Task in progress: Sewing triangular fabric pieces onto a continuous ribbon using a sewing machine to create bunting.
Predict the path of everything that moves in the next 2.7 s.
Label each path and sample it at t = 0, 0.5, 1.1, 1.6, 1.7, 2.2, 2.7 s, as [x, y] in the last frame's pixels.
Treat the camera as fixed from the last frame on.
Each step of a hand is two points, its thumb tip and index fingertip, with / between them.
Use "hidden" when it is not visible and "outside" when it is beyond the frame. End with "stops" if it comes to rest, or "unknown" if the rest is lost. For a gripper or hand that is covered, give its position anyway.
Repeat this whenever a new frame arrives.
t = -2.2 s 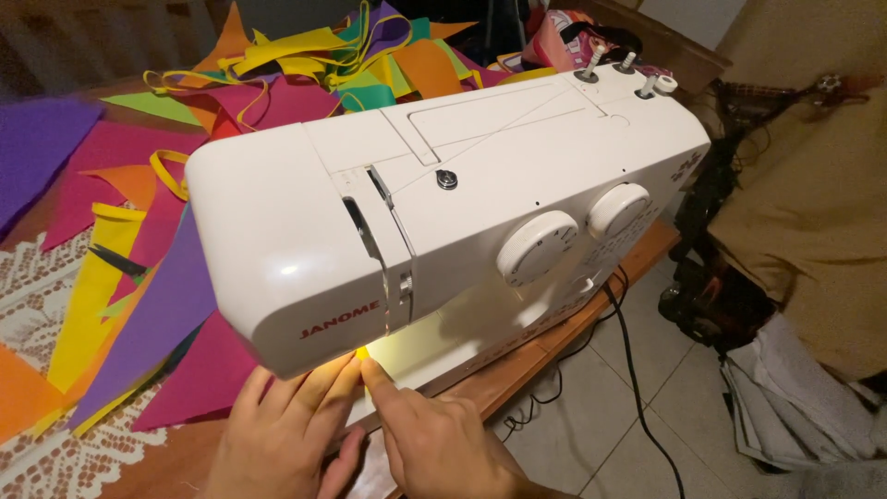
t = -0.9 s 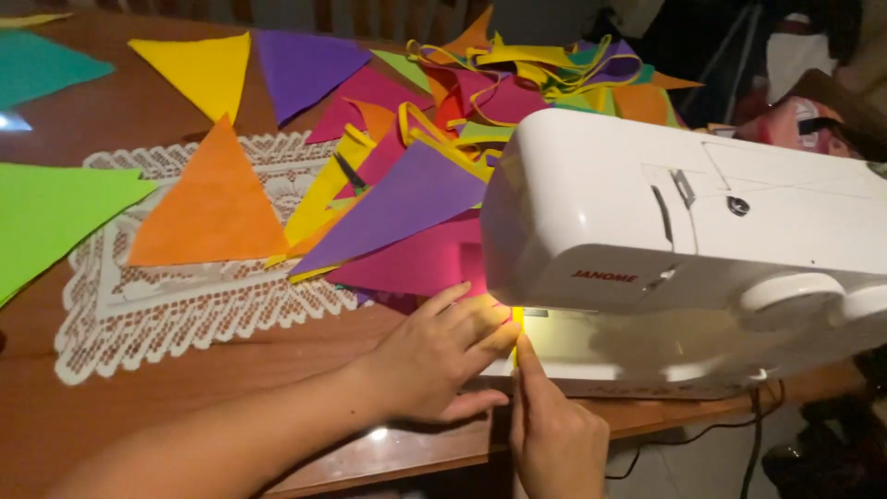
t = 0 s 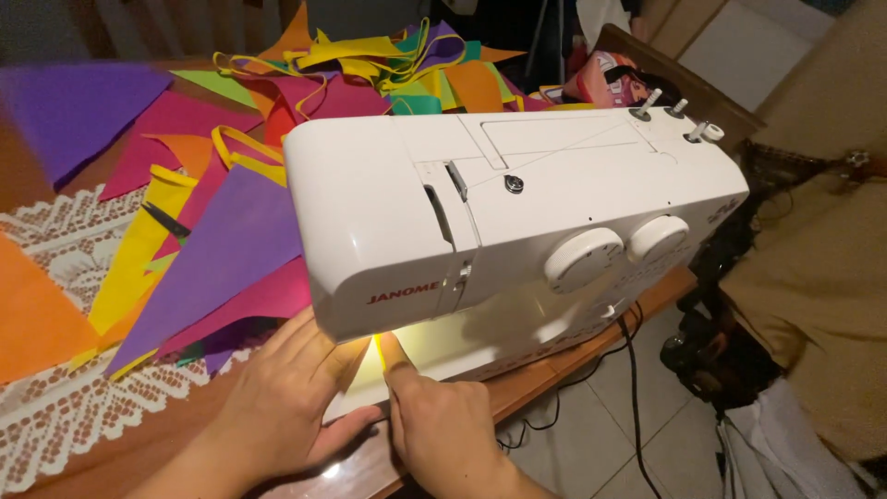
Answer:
long yellow ribbon: [380, 355] [392, 363] [399, 385] [394, 374] [394, 374] [397, 369] [389, 341]
left hand: [384, 408]/[376, 334] [384, 407]/[369, 341] [392, 427]/[398, 347] [389, 429]/[391, 345] [389, 429]/[393, 345] [391, 428]/[400, 341] [392, 429]/[400, 347]
right hand: [399, 398]/[389, 349] [396, 394]/[408, 353] [400, 425]/[410, 382] [408, 427]/[402, 388] [411, 424]/[403, 387] [408, 415]/[405, 377] [404, 399]/[399, 361]

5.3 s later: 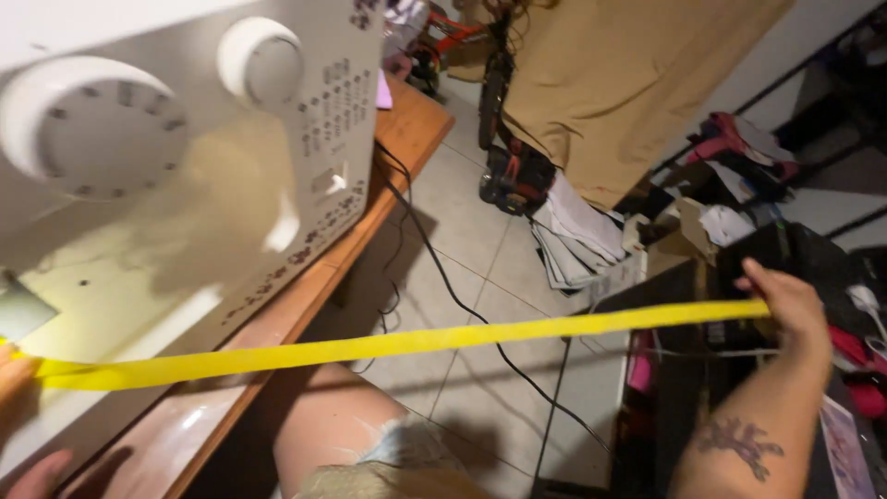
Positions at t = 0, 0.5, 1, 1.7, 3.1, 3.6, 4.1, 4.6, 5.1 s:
long yellow ribbon: [395, 342] [173, 455] [57, 408] [9, 419] [59, 441] [59, 441] [59, 441] [59, 441] [39, 356]
right hand: [743, 268]/[735, 288] [471, 311]/[467, 287] [70, 448]/[63, 394] [13, 449]/[11, 412] unknown

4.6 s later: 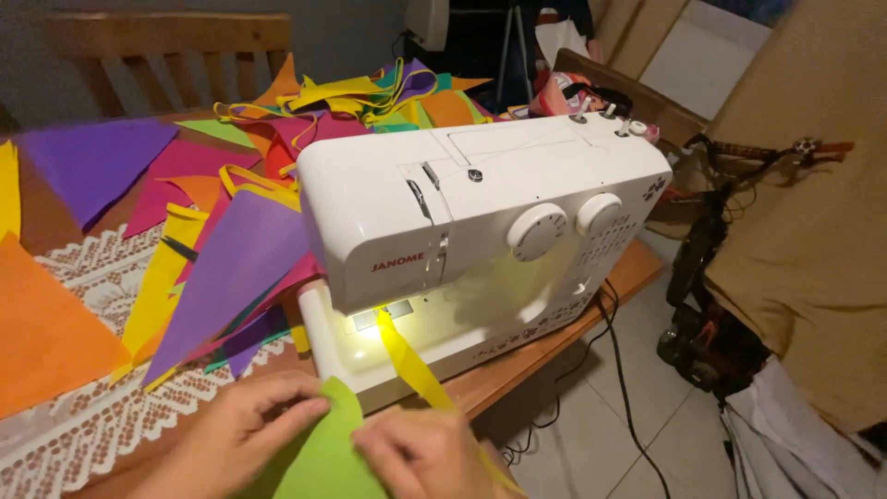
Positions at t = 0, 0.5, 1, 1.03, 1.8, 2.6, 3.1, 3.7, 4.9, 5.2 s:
long yellow ribbon: [413, 369] [397, 331] [396, 332] [396, 332] [396, 337] [393, 328] [389, 328] [419, 360] [392, 330] [391, 326]
lime green fabric triangle: [330, 455] [377, 387] [386, 377] [386, 377] [389, 368] [388, 371] [384, 369] [340, 366] [326, 360] [324, 356]
left hand: [322, 410]/[339, 408] [372, 344]/[356, 312] [389, 376]/[387, 340] [388, 375]/[387, 337] [396, 403]/[382, 336] [404, 415]/[383, 334] [399, 408]/[380, 324] [373, 388]/[380, 352] [381, 370]/[390, 341] [381, 369]/[388, 333]
right hand: [354, 431]/[378, 454] [402, 342]/[417, 347] [406, 342]/[412, 338] [407, 343]/[411, 338] [415, 364]/[408, 333] [407, 363]/[400, 333] [409, 378]/[394, 326] [410, 361]/[409, 322] [423, 398]/[401, 339] [384, 413]/[396, 332]

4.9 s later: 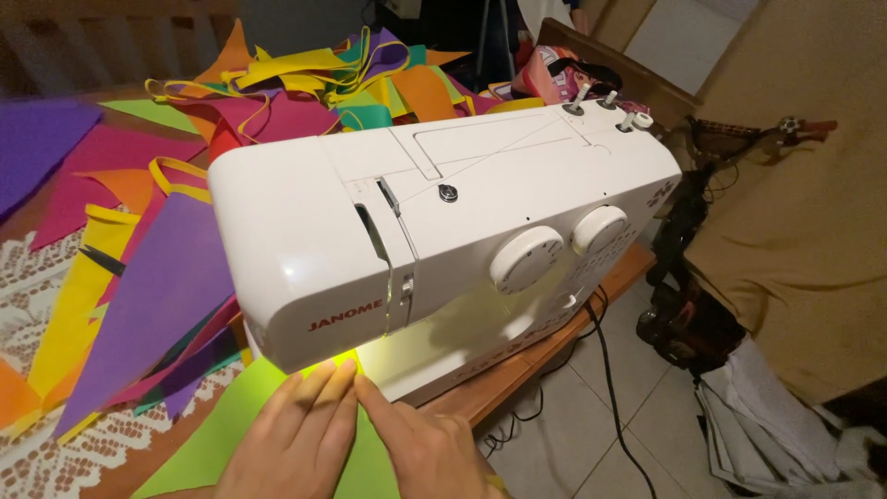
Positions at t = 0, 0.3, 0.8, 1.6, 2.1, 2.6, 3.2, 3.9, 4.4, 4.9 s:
long yellow ribbon: [356, 365] [355, 360] [348, 362] [360, 369] [355, 362] [349, 359] [380, 415] [362, 377] [357, 364] [351, 358]
lime green fabric triangle: [263, 432] [259, 428] [255, 423] [259, 416] [254, 405] [236, 390] [237, 374] [238, 381] [228, 373] [212, 356]
left hand: [341, 422]/[352, 384] [341, 423]/[349, 376] [346, 465]/[342, 379] [355, 454]/[361, 399] [354, 447]/[359, 388] [358, 432]/[352, 371] [360, 444]/[352, 391] [363, 443]/[356, 383] [369, 437]/[352, 370] [359, 431]/[344, 361]
right hand: [393, 446]/[366, 379] [346, 475]/[361, 369] [366, 430]/[362, 350] [400, 455]/[369, 387] [396, 447]/[366, 373] [372, 432]/[360, 355] [382, 423]/[372, 370] [396, 437]/[371, 388] [389, 437]/[368, 380] [371, 424]/[358, 359]

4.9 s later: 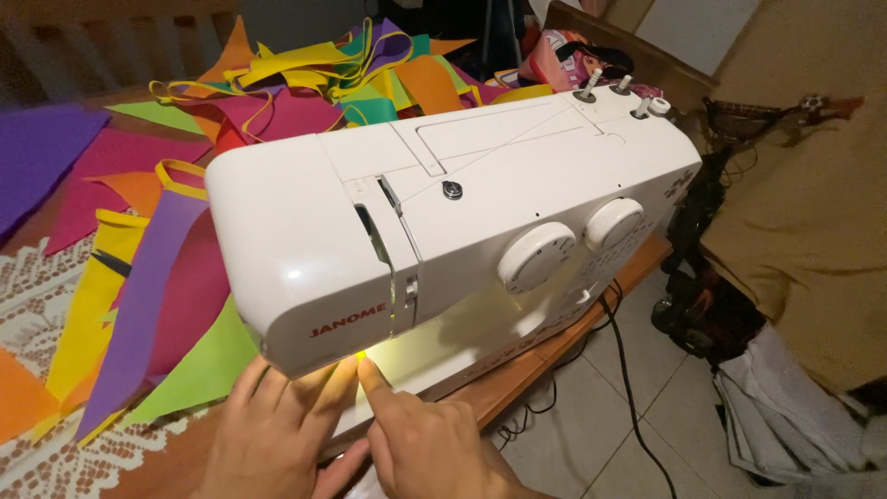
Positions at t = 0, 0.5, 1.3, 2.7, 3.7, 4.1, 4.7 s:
long yellow ribbon: [360, 359] [354, 365] [376, 398] [360, 357] [359, 350] [364, 346] [357, 361]
lime green fabric triangle: [215, 367] [207, 353] [203, 344] stops
orange fabric triangle: [19, 396] [19, 396] [19, 396] [19, 396] [19, 396] outside outside
left hand: [370, 433]/[353, 363] [361, 429]/[347, 364] [366, 429]/[360, 355] [378, 450]/[368, 359] [155, 316]/[139, 308] outside outside
right hand: [382, 425]/[368, 360] [372, 412]/[373, 378] [391, 434]/[387, 381] [387, 424]/[376, 381] [364, 397]/[384, 408] [375, 391]/[391, 394] [365, 396]/[368, 350]

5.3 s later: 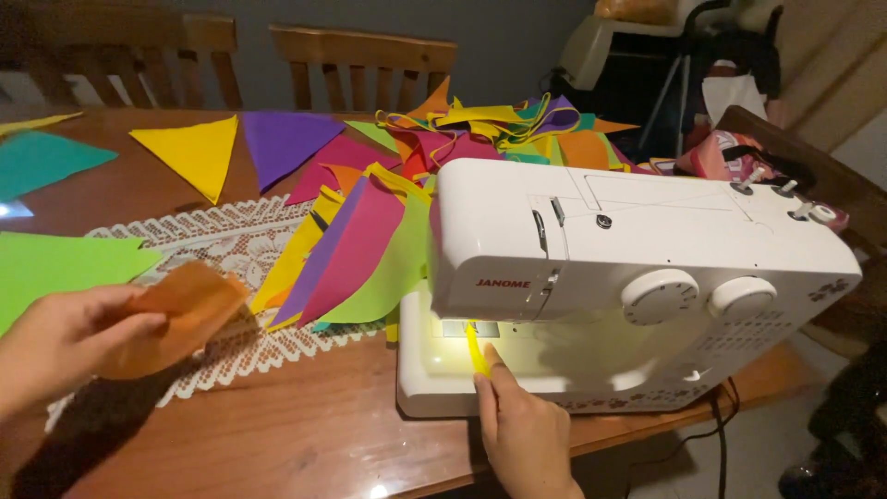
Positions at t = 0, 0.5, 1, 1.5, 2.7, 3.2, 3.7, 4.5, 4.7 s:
long yellow ribbon: [477, 352] [510, 391] [510, 391] [497, 359] [494, 341] [486, 337] [480, 335] hidden hidden
orange fabric triangle: [177, 316] [397, 437] [459, 412] [457, 406] [465, 401] [461, 399] [456, 397] [437, 384] [422, 381]
left hand: [157, 323]/[163, 313] [341, 397]/[329, 388] [450, 419]/[462, 375] [449, 442]/[454, 371] [458, 448]/[472, 358] [457, 449]/[472, 354] [457, 438]/[474, 345] [450, 422]/[468, 369] [451, 459]/[468, 377]
right hand: [480, 384]/[490, 348] [443, 440]/[444, 452] [473, 460]/[474, 413] [481, 367]/[490, 359] [485, 393]/[491, 358] [480, 403]/[482, 358] [479, 404]/[477, 352] [488, 424]/[488, 369] [485, 462]/[484, 373]

